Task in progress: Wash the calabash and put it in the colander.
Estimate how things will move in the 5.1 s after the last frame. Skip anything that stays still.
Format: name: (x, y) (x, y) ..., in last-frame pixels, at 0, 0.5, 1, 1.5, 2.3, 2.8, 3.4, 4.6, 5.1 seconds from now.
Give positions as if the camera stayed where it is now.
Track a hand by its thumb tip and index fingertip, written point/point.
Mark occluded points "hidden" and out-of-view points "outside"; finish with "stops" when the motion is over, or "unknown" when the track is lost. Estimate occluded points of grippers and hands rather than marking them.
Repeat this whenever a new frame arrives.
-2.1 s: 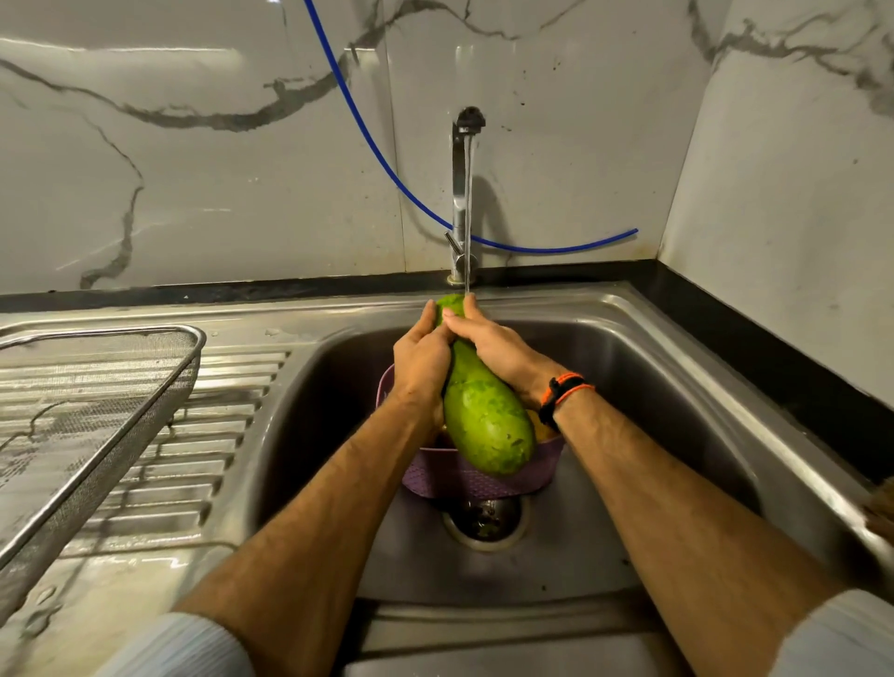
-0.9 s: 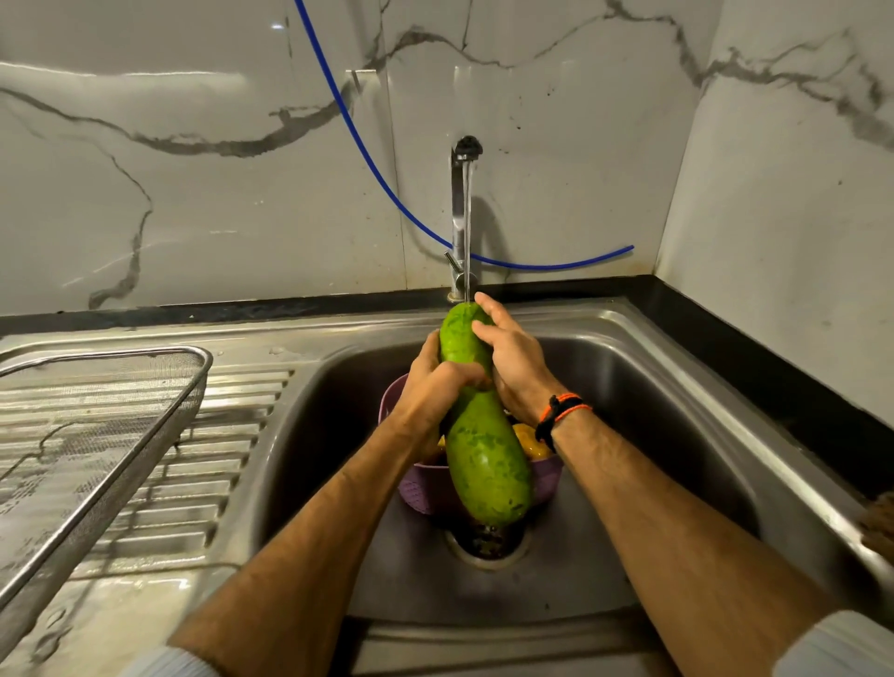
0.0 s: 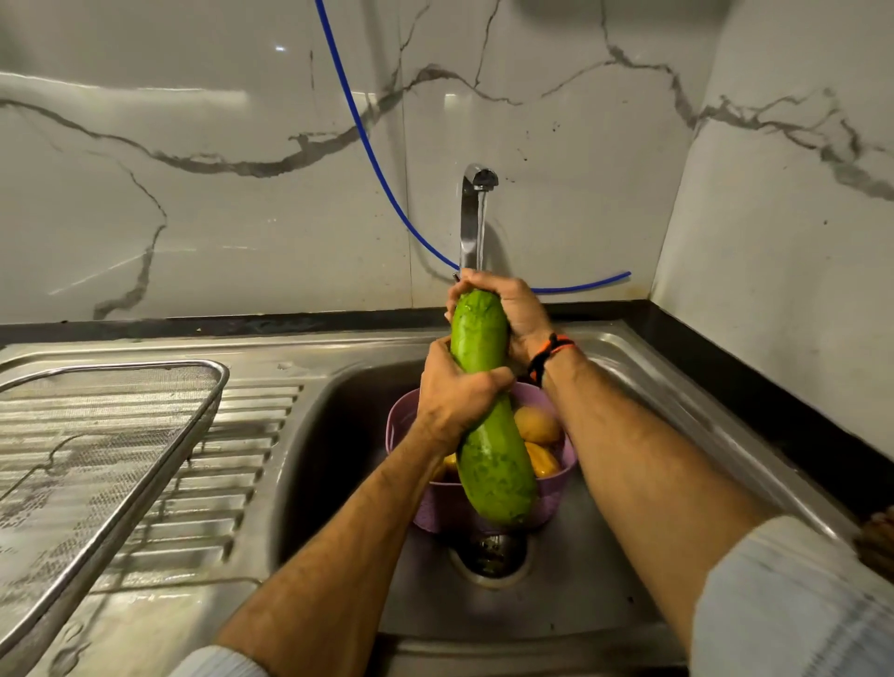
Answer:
green calabash: (487, 409) (483, 416) (476, 417) (477, 412) (478, 414) (490, 418) (478, 423) (475, 373) (466, 377)
left hand: (517, 377)/(468, 350) (517, 383)/(467, 358) (508, 384)/(461, 360) (515, 383)/(465, 359) (509, 387)/(464, 362) (515, 392)/(477, 367) (513, 402)/(465, 370) (479, 384)/(455, 370) (472, 368)/(432, 374)
right hand: (455, 273)/(453, 289) (429, 307)/(444, 320) (429, 310)/(444, 313) (433, 311)/(453, 302) (432, 313)/(450, 304) (452, 291)/(457, 305) (453, 322)/(475, 325) (496, 314)/(541, 328) (484, 404)/(453, 343)

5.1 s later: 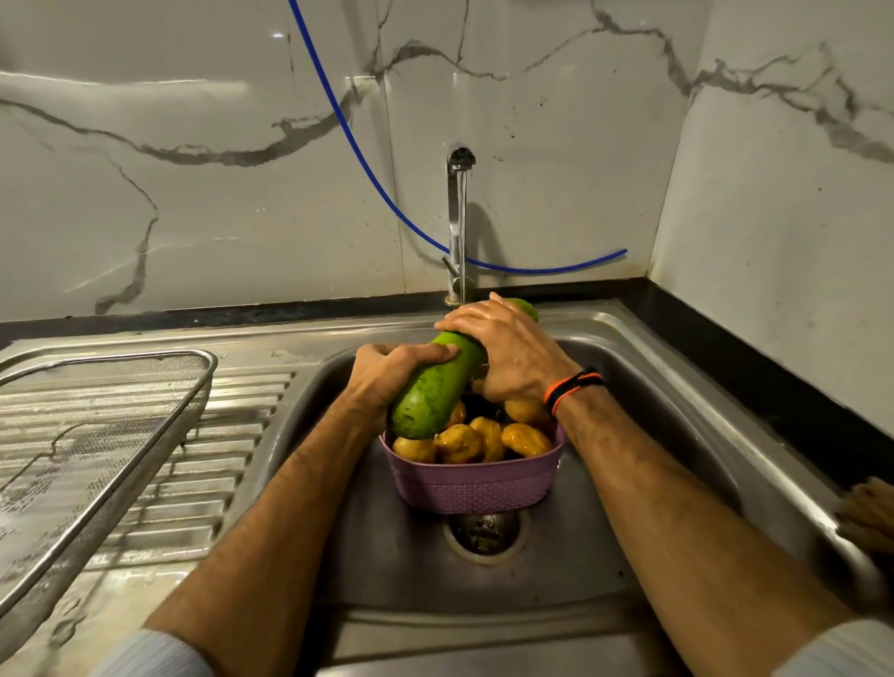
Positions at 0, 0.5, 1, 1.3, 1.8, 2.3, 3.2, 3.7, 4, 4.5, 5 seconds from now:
green calabash: (453, 360) (466, 337) (466, 342) (465, 354) (473, 362) (465, 367) (465, 373) (449, 383) (456, 390) stops
left hand: (456, 350)/(421, 358) (415, 369)/(435, 343) (477, 394)/(461, 314) (508, 401)/(459, 336) (503, 409)/(444, 352) (486, 413)/(416, 338) (493, 432)/(431, 365) (468, 422)/(430, 382) (478, 413)/(435, 355) (481, 408)/(433, 349) (486, 407)/(446, 358)
right hand: (471, 386)/(440, 326) (443, 357)/(467, 302) (443, 311)/(462, 335) (437, 320)/(464, 346) (435, 319)/(469, 330) (432, 328)/(457, 340) (435, 329)/(463, 342) (425, 310)/(460, 333) (436, 321)/(467, 344) (434, 314)/(472, 291) (443, 296)/(453, 289)

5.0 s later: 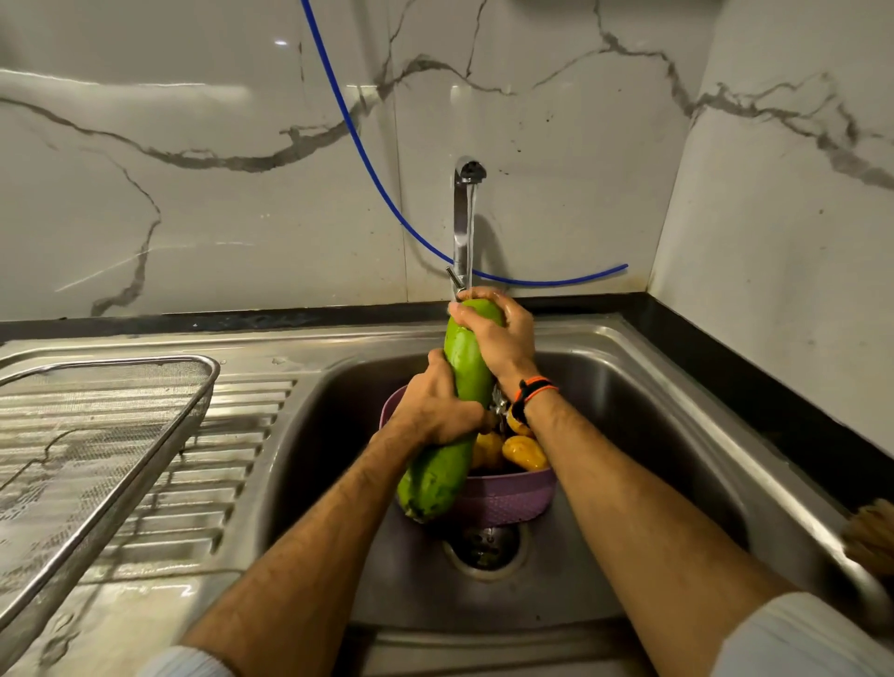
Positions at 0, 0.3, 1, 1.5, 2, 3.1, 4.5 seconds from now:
left hand: (490, 419)/(450, 369) (486, 431)/(450, 375) (481, 426)/(443, 365) (476, 416)/(440, 363) (487, 411)/(448, 350) (485, 414)/(444, 348) (480, 405)/(413, 343)
right hand: (449, 306)/(459, 300) (442, 324)/(441, 323) (429, 327)/(434, 319) (428, 309)/(440, 299) (445, 298)/(455, 292) (447, 308)/(450, 298) (433, 309)/(477, 319)

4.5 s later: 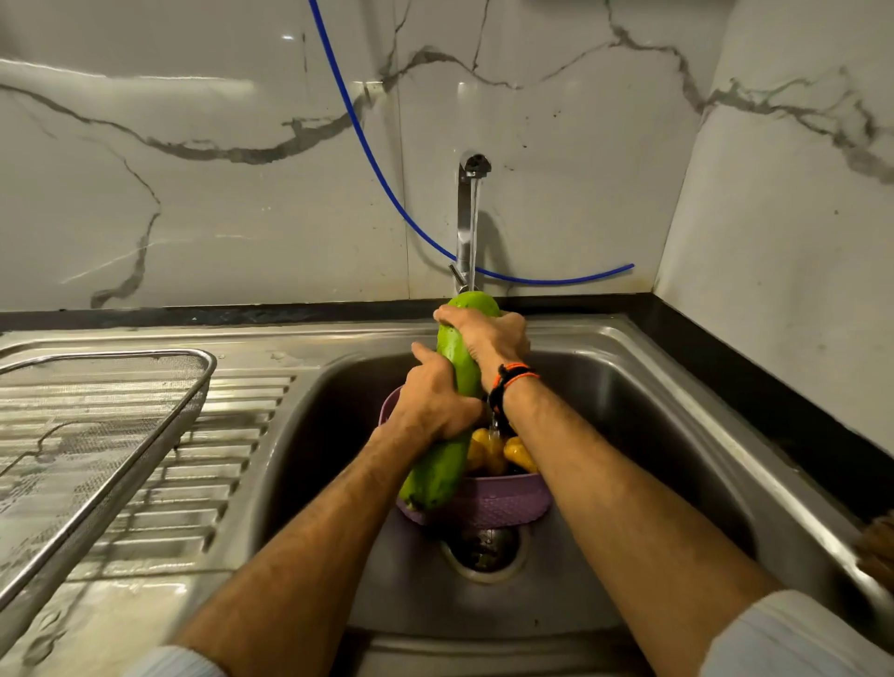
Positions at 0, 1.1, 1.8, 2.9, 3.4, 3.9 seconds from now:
green calabash: (457, 395) (469, 385) (470, 369) (471, 365) (485, 335) (485, 337)
left hand: (482, 405)/(414, 340) (502, 410)/(447, 373) (483, 410)/(446, 378) (480, 402)/(446, 372) (502, 411)/(465, 390) (491, 416)/(465, 394)
right hand: (435, 306)/(480, 317) (453, 309)/(464, 316) (447, 313)/(481, 335) (450, 319)/(490, 337) (456, 318)/(459, 322) (454, 325)/(459, 329)

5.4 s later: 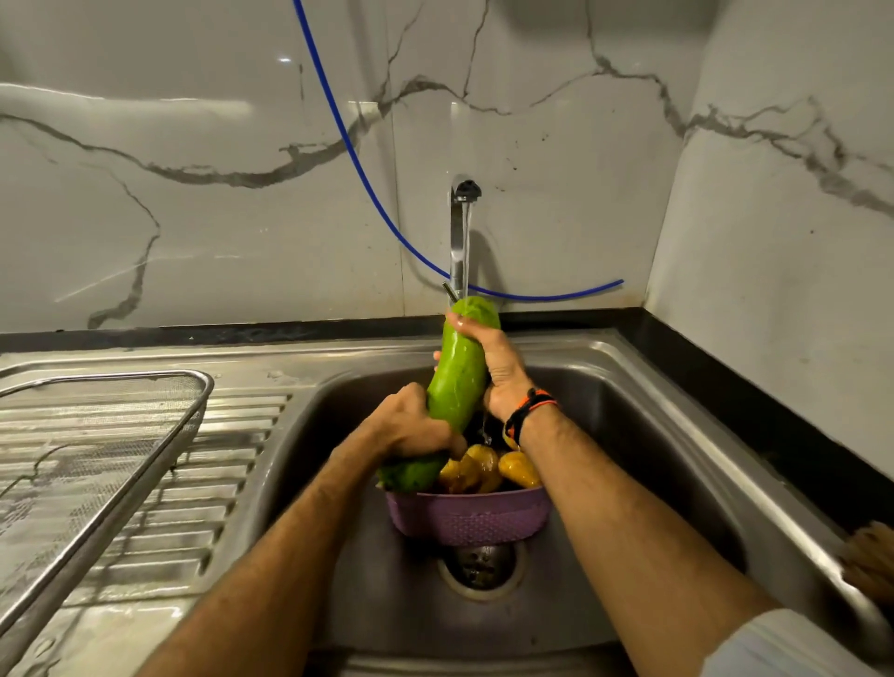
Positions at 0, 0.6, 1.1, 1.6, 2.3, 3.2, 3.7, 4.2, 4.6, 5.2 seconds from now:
green calabash: (451, 392) (457, 398) (455, 407) (452, 411) (456, 412) (486, 374) (522, 371) (535, 384) stops
left hand: (468, 450)/(431, 410) (500, 425)/(470, 404) (496, 424)/(469, 406) (489, 429)/(463, 407) (491, 439)/(469, 415) (459, 377)/(419, 372) (474, 344)/(444, 328) (493, 296)/(472, 319) (498, 308)/(477, 302) (495, 317)/(473, 314)
right hand: (438, 320)/(441, 331) (430, 319)/(445, 297) (437, 314)/(439, 303) (423, 324)/(440, 312) (434, 320)/(449, 316) (515, 317)/(534, 338) (510, 338)/(506, 360) (515, 347)/(507, 356) (513, 344)/(496, 358) (508, 347)/(496, 362)

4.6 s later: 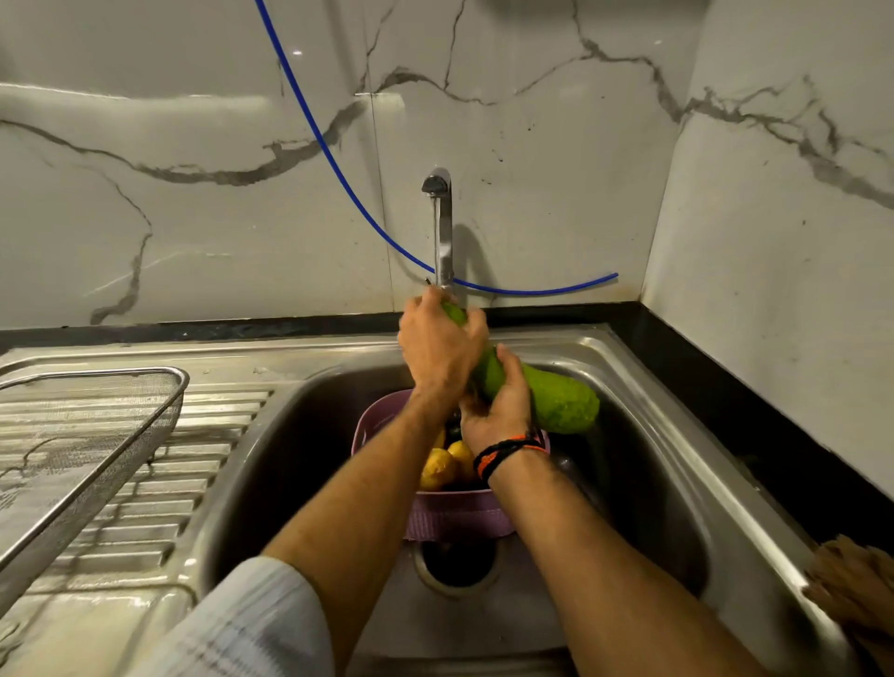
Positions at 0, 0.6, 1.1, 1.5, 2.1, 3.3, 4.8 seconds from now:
green calabash: (506, 381) (509, 383) (503, 384) (509, 383) (510, 380) (440, 366) (337, 431)
left hand: (475, 304)/(455, 298) (473, 314)/(452, 311) (483, 323)/(455, 305) (453, 295)/(439, 304) (463, 300)/(438, 316) (367, 341)/(373, 351) (383, 395)/(316, 374)
right hand: (488, 342)/(475, 355) (484, 345)/(475, 359) (485, 348)/(461, 357) (480, 341)/(476, 357) (482, 344)/(480, 356) (430, 346)/(428, 352) (372, 349)/(362, 382)

